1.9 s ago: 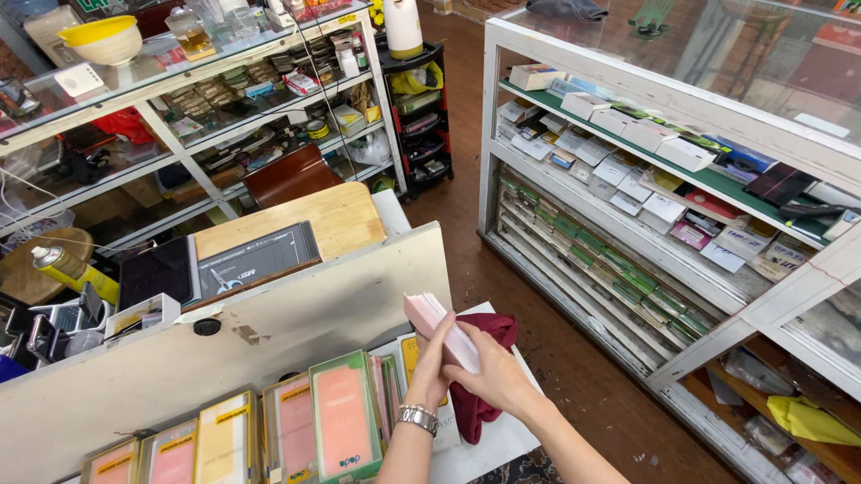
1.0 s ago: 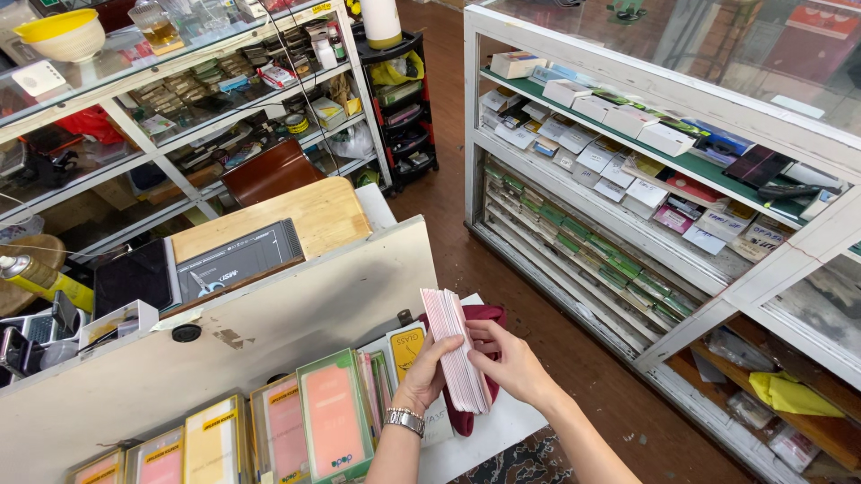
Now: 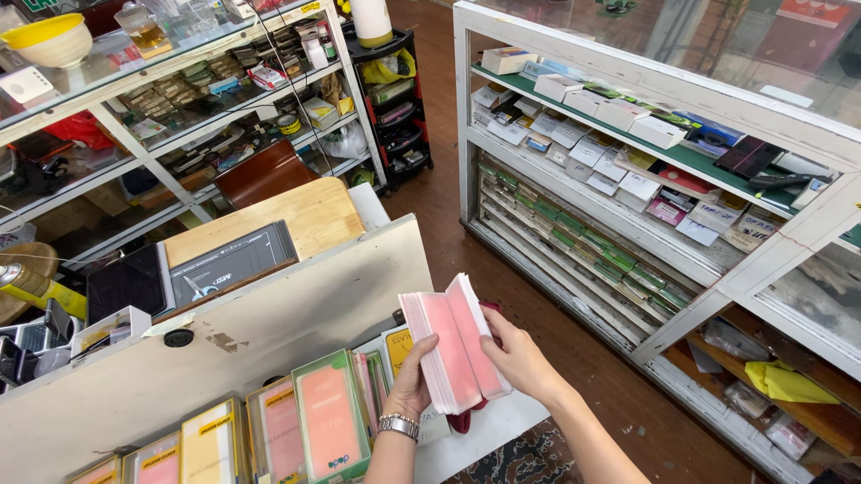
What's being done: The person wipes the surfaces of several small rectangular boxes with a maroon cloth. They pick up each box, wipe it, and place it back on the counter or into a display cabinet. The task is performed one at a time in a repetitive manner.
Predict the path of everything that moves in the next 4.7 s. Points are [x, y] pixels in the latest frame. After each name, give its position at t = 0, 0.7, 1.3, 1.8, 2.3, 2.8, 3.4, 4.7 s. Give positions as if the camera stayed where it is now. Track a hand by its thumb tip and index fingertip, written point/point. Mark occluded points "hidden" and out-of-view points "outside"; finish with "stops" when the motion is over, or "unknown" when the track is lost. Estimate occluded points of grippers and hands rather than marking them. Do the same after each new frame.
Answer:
stack of pink screen protector sleeves: [455, 346] [456, 345] [452, 350] [455, 342] [466, 356] [406, 338] [391, 333] [418, 323]
maroon cloth: [461, 418] [461, 418] [461, 418] [461, 418] [461, 418] [461, 334] [423, 277] [493, 370]
left hand: [434, 336]/[448, 328] [449, 332]/[456, 320] [441, 331]/[470, 323] [434, 307]/[449, 308] [434, 314]/[462, 312] [373, 320]/[400, 311] [375, 329]/[399, 317] [396, 308]/[387, 305]
right hand: [482, 338]/[477, 307] [477, 346]/[476, 310] [474, 349]/[463, 342] [463, 337]/[473, 311] [446, 291]/[438, 289] [462, 403]/[455, 365] [435, 331]/[431, 296] [463, 337]/[456, 322]

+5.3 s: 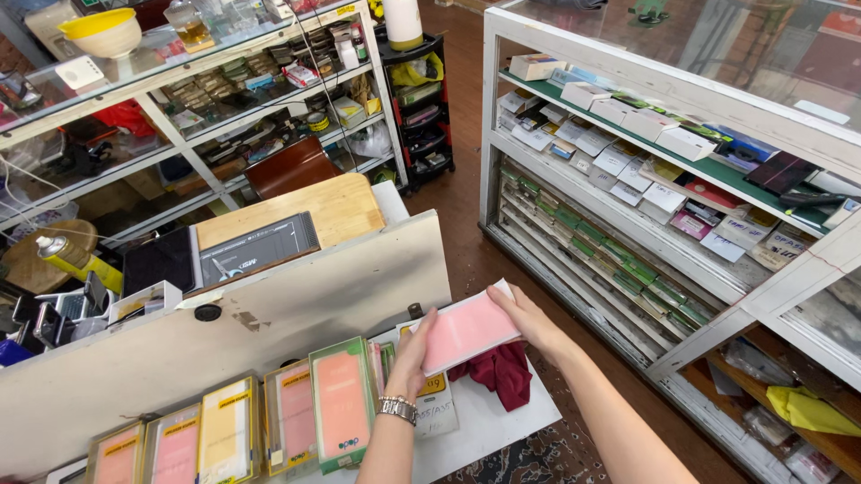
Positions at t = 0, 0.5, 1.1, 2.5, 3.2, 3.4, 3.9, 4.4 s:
stack of pink screen protector sleeves: [467, 328] [465, 328] [485, 353] [466, 403] [482, 381] [493, 387] hidden hidden
white box with yellow label: [433, 399] [433, 399] [433, 380] [430, 342] [430, 330] [446, 325] [442, 326] [427, 325]
left hand: [434, 312]/[436, 326] [413, 340]/[421, 347] [435, 408]/[403, 400] [428, 363]/[427, 359] [426, 326]/[431, 328] [446, 327]/[440, 329] [434, 325]/[445, 325] [425, 323]/[440, 324]
right hand: [495, 292]/[497, 290] [466, 332]/[467, 319] [490, 338]/[478, 347] [446, 374]/[458, 346] [492, 351]/[489, 339] [504, 350]/[501, 341] [483, 349]/[490, 337] [467, 346]/[470, 332]

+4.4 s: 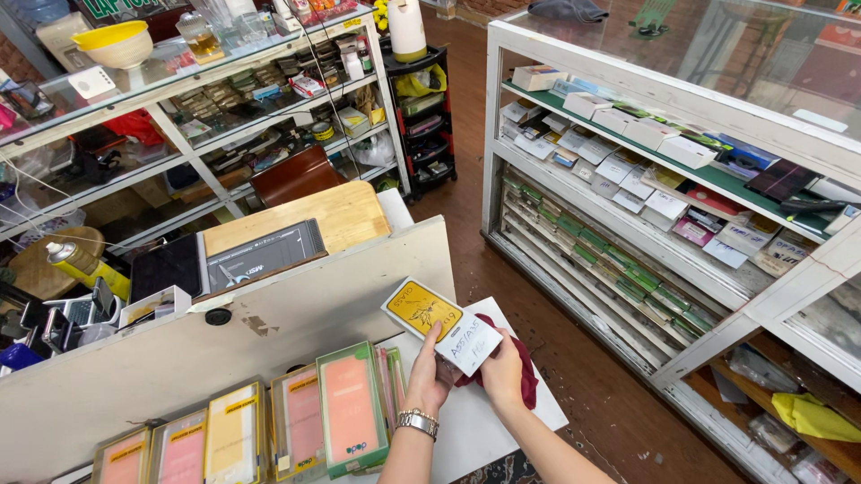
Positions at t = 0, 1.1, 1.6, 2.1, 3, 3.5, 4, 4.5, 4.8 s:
white box with yellow label: [440, 325] [424, 365] stops
left hand: [437, 323]/[452, 325] [420, 348]/[408, 342] [473, 315]/[478, 311] [571, 308]/[575, 306] [664, 276]/[662, 277] [638, 295]/[637, 295] [642, 284]/[642, 285] [648, 279]/[649, 280] [653, 278]/[651, 276]
right hand: [479, 348]/[482, 333] [440, 356]/[443, 342] [498, 310]/[489, 304] [603, 310]/[592, 305] [683, 283]/[675, 280] [657, 299]/[655, 296] [656, 293]/[661, 288] [665, 294]/[675, 287] [670, 298]/[677, 292]

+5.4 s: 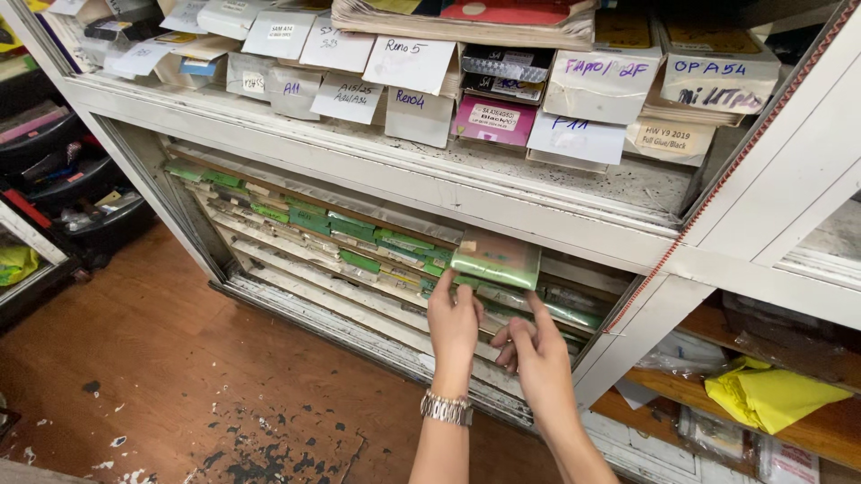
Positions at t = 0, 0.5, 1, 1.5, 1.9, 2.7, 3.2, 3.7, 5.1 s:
green clear box labeled SS A16: [496, 259] [491, 263] [488, 299] [472, 308] [432, 334] hidden hidden hidden hidden
left hand: [466, 285]/[467, 268] [429, 259]/[459, 259] [445, 279]/[460, 289] [439, 302]/[447, 301] [389, 331]/[406, 330] unknown
right hand: [516, 322]/[527, 294] [540, 274]/[528, 272] [533, 328]/[524, 314] [516, 333]/[508, 307] [491, 345]/[474, 348] unknown

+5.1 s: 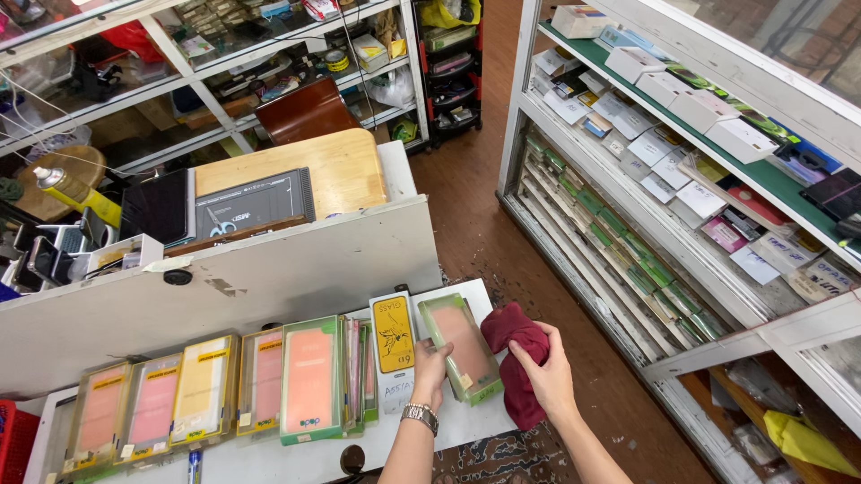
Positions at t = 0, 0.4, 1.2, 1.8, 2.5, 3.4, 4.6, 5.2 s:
maroon cloth: [518, 356] [485, 334] [578, 332] [601, 359] [588, 341] [585, 340] [567, 331] [519, 351]
green clear box labeled SS A16: [460, 346] [460, 303] [478, 301] [506, 331] [526, 370] [543, 399] [532, 393] [494, 357]
left hand: [450, 346]/[436, 341] [454, 323]/[455, 307] [466, 312]/[455, 291] [481, 328]/[481, 309] [510, 368]/[512, 334] [541, 377]/[545, 355] [527, 371]/[533, 349] [464, 329]/[476, 318]
right hand: [509, 349]/[526, 328] [473, 358]/[486, 316] [536, 344]/[572, 295] [586, 334]/[587, 308] [556, 325]/[574, 305] [561, 324]/[565, 304] [549, 313]/[563, 299] [510, 350]/[522, 331]

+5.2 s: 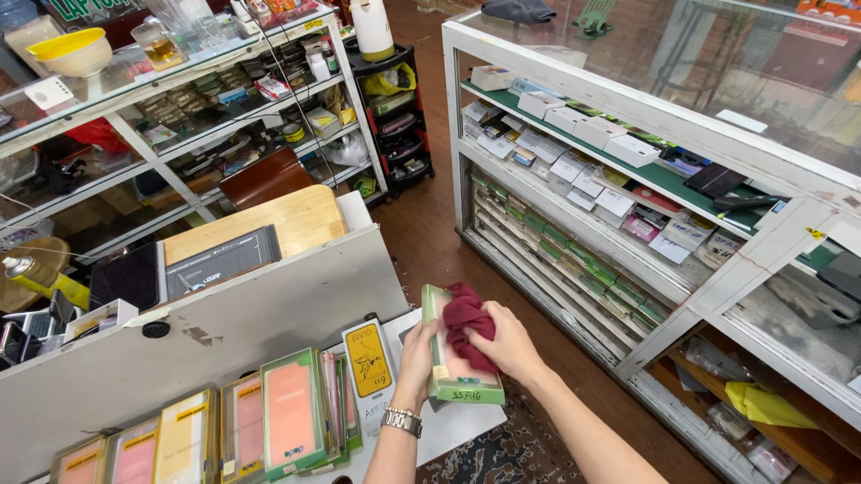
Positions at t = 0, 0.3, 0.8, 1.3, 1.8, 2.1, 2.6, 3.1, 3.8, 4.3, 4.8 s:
maroon cloth: [468, 323] [501, 308] [507, 330] [482, 350] [469, 346] [474, 323] [471, 323] [492, 311] [498, 287] [496, 313] [477, 356]
green clear box labeled SS A16: [460, 347] [460, 336] [459, 328] [416, 315] [411, 316] [411, 317] [452, 331] [461, 339] [474, 334] [467, 346] [451, 314]
left hand: [430, 325]/[441, 316] [432, 316]/[445, 312] [430, 309]/[443, 307] [386, 312]/[399, 310] [376, 304]/[408, 288] [387, 303]/[417, 295] [423, 304]/[450, 299] [435, 316]/[415, 303] [500, 310]/[447, 293] [485, 315]/[439, 302] [441, 311]/[450, 308]
right hand: [469, 334]/[480, 319] [498, 295]/[507, 279] [516, 303]/[509, 288] [494, 316]/[486, 303] [468, 330]/[470, 309] [470, 316]/[466, 285] [461, 308]/[465, 274] [480, 305]/[473, 304] [495, 296]/[466, 299] [498, 302]/[475, 306] [462, 337]/[470, 313]

